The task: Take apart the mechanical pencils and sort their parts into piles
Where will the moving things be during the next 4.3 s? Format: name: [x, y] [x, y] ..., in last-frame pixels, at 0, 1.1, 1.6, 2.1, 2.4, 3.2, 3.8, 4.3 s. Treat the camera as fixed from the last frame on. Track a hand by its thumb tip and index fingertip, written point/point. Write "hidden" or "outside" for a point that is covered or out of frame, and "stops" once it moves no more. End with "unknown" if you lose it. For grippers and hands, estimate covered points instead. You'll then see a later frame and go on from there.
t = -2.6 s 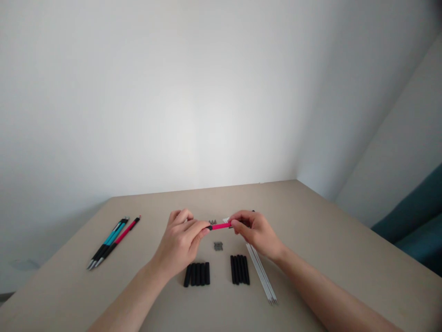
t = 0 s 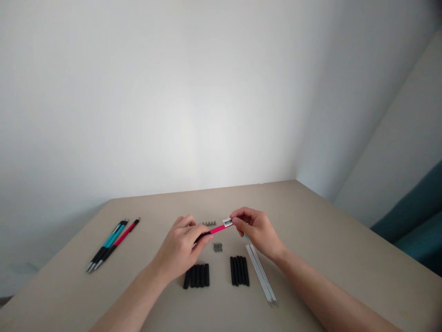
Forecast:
pink pen barrel with black clip: [223, 227] [232, 218] [222, 224] [215, 224] [210, 223] stops
black pen grip section with white refill: [203, 236] [200, 231] [201, 232] [196, 226] [192, 219] stops
small pen push button: hidden [226, 242] [226, 242] [226, 242] [226, 242] [226, 222] stops
left hand: [209, 235]/[209, 236] [204, 230]/[205, 234] [207, 231]/[209, 234] [203, 225]/[203, 230] [197, 219]/[197, 227] [193, 216]/[194, 223] stops
right hand: [232, 217]/[232, 222] [240, 212]/[240, 210] [233, 217]/[234, 217] [227, 222]/[228, 222] [225, 231]/[219, 229] [225, 220]/[222, 225] stops

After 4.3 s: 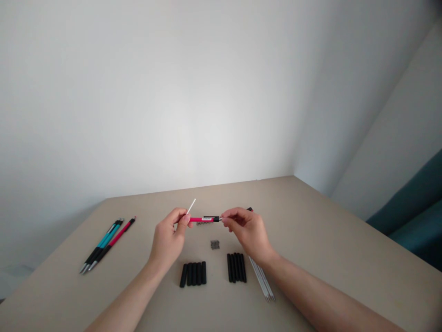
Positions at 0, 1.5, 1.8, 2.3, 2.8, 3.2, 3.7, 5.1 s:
pink pen barrel with black clip: [205, 219] [214, 216] [213, 217] [215, 215] [263, 179] [260, 180] [217, 227] [221, 220]
black pen grip section with white refill: [185, 217] [192, 218] [192, 220] [194, 220] [186, 220] [188, 219] [198, 232] [201, 236]
left hand: [189, 215]/[190, 222] [195, 218]/[198, 225] [196, 220]/[198, 226] [197, 220]/[200, 224] [191, 213]/[196, 218] [194, 216]/[197, 220] [207, 225]/[205, 235] [211, 234]/[211, 237]
right hand: [223, 219]/[221, 219] [222, 217]/[218, 215] [222, 217]/[218, 215] [224, 215]/[220, 213] [263, 187]/[266, 187] [261, 189]/[261, 190] [231, 216]/[223, 213] [232, 212]/[232, 203]

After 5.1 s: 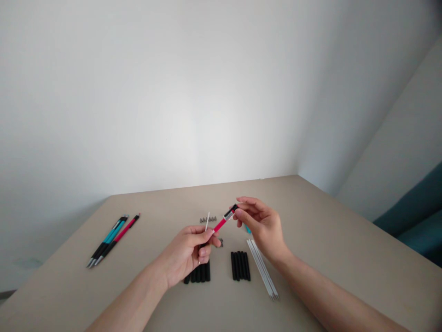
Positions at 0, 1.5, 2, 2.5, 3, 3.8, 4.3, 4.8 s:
pink pen barrel with black clip: [225, 219] [246, 214] [238, 215] [231, 216] [228, 219] [223, 223] [219, 230] [220, 232]
black pen grip section with white refill: [205, 234] [204, 232] [203, 234] [206, 237] [205, 236] [201, 230] [200, 227] [202, 230]
left hand: [215, 232]/[215, 236] [213, 229]/[217, 233] [213, 230]/[216, 232] [216, 233]/[217, 237] [216, 231]/[217, 235] [213, 223]/[208, 239] [210, 223]/[206, 240] [213, 227]/[213, 231]
right hand: [237, 211]/[237, 202] [242, 210]/[238, 204] [241, 207]/[241, 205] [239, 207]/[241, 207] [236, 210]/[239, 209] [232, 220]/[226, 217] [221, 230]/[218, 235] [220, 233]/[214, 234]

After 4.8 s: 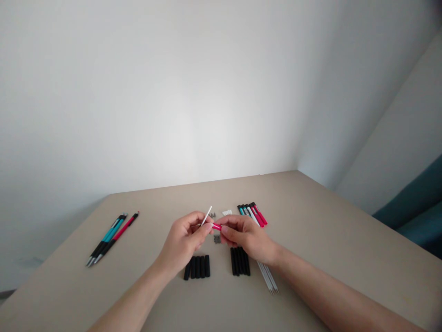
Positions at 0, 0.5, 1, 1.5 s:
pink pen barrel with black clip: [219, 228] [220, 224] [218, 224] [226, 216]
right hand: [219, 228]/[213, 230] [218, 226]/[212, 227] [218, 225]/[213, 230] [225, 215]/[216, 214]

